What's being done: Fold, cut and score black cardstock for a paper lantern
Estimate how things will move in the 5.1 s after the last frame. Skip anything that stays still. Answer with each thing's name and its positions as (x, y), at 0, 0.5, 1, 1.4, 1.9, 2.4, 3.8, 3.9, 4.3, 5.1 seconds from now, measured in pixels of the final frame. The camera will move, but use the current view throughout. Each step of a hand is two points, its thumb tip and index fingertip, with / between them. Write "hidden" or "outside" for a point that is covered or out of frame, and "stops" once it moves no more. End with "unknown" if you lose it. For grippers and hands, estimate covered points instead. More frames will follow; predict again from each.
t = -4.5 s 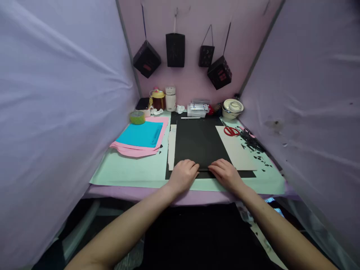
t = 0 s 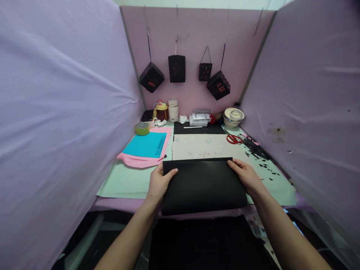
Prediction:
black cardstock sheet: (204, 186) (205, 187) (205, 189) (204, 187) (199, 189) (201, 189) (204, 146) (204, 151) (204, 155) (203, 155)
left hand: (178, 170)/(173, 164) (177, 168)/(176, 166) (177, 168)/(176, 167) (176, 168)/(175, 166) (173, 170)/(170, 167) (175, 171)/(171, 168) (181, 155)/(181, 151) (182, 161)/(184, 156) (179, 166)/(185, 161) (182, 166)/(184, 163)
right hand: (228, 161)/(226, 163) (227, 162)/(229, 168) (227, 164)/(230, 169) (228, 162)/(232, 169) (230, 162)/(235, 172) (231, 162)/(237, 172) (232, 158)/(231, 152) (231, 164)/(229, 156) (231, 167)/(227, 166) (213, 170)/(208, 166)

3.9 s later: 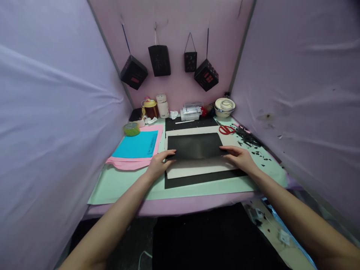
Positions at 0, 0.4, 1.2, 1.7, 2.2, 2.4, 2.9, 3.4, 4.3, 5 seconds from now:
left hand: (175, 159)/(175, 153) (172, 163)/(178, 158) (175, 164)/(177, 160) (188, 166)/(187, 159) (205, 173)/(201, 161) (206, 175)/(201, 162) (199, 169)/(198, 161) (172, 166)/(176, 161) stops
right hand: (223, 156)/(221, 148) (224, 159)/(220, 158) (207, 164)/(201, 160) (206, 165)/(202, 160) (206, 165)/(202, 160) (206, 165)/(202, 161) (206, 165)/(202, 161) (206, 165)/(201, 161) (210, 165)/(204, 161) (225, 164)/(217, 161)

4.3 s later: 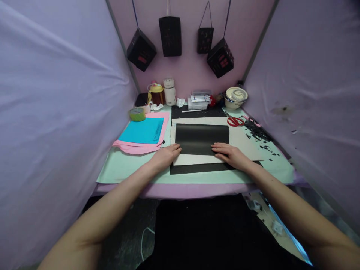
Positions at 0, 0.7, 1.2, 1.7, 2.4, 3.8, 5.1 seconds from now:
left hand: (176, 153)/(182, 150) (178, 153)/(182, 149) (176, 153)/(184, 148) (191, 155)/(191, 148) (207, 162)/(205, 149) (210, 166)/(209, 152) (209, 166)/(209, 153)
right hand: (216, 155)/(210, 151) (231, 155)/(223, 151) (229, 155)/(222, 150) (227, 155)/(221, 151) (227, 156)/(221, 152) (194, 140)/(189, 131) (191, 137)/(194, 127)

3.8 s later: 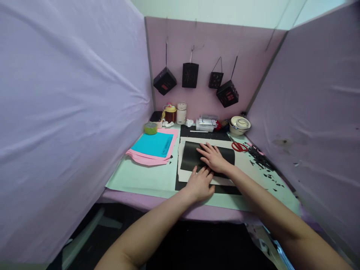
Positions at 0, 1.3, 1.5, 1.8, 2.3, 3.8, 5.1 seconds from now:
right hand: (202, 158)/(197, 150) (198, 156)/(201, 146) (202, 154)/(210, 147) (203, 154)/(210, 147) (211, 153)/(217, 148) (185, 152)/(190, 142) (179, 150)/(185, 142)

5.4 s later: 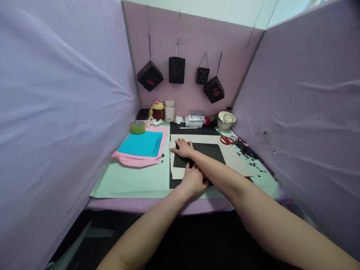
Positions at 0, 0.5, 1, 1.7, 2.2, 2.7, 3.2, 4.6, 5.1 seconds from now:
left hand: (209, 181)/(209, 166) (209, 181)/(209, 167) (209, 181)/(210, 168) (208, 182)/(209, 166) (209, 182)/(209, 167) (209, 183)/(207, 169) (191, 147)/(195, 140) (195, 149)/(183, 141) (191, 147)/(187, 141)
right hand: (171, 149)/(175, 141) (172, 147)/(178, 142) (175, 145)/(181, 143) (182, 146)/(184, 146) (186, 147)/(186, 145) (193, 149)/(191, 144) (196, 148)/(191, 143) (208, 149)/(213, 145) (207, 146)/(210, 143)

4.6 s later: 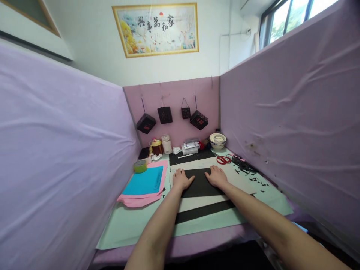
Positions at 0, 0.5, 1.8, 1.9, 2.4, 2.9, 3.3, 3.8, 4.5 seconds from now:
black cardstock sheet: (201, 183) (199, 188) (207, 202) (206, 202) (203, 204) (198, 203) (186, 176) (192, 174) (197, 177)
left hand: (194, 176)/(182, 170) (190, 175)/(185, 169) (176, 174)/(171, 180) (172, 177)/(173, 181) (165, 181)/(162, 185) (163, 180)/(161, 186) (158, 168)/(158, 172) (169, 180)/(171, 177) (171, 186)/(175, 183)
right hand: (206, 172)/(211, 167) (204, 169)/(207, 166) (217, 170)/(231, 171) (219, 170)/(229, 173) (219, 167)/(225, 170) (217, 163)/(215, 161) (214, 157)/(214, 153) (217, 162)/(221, 167) (224, 170)/(222, 170)

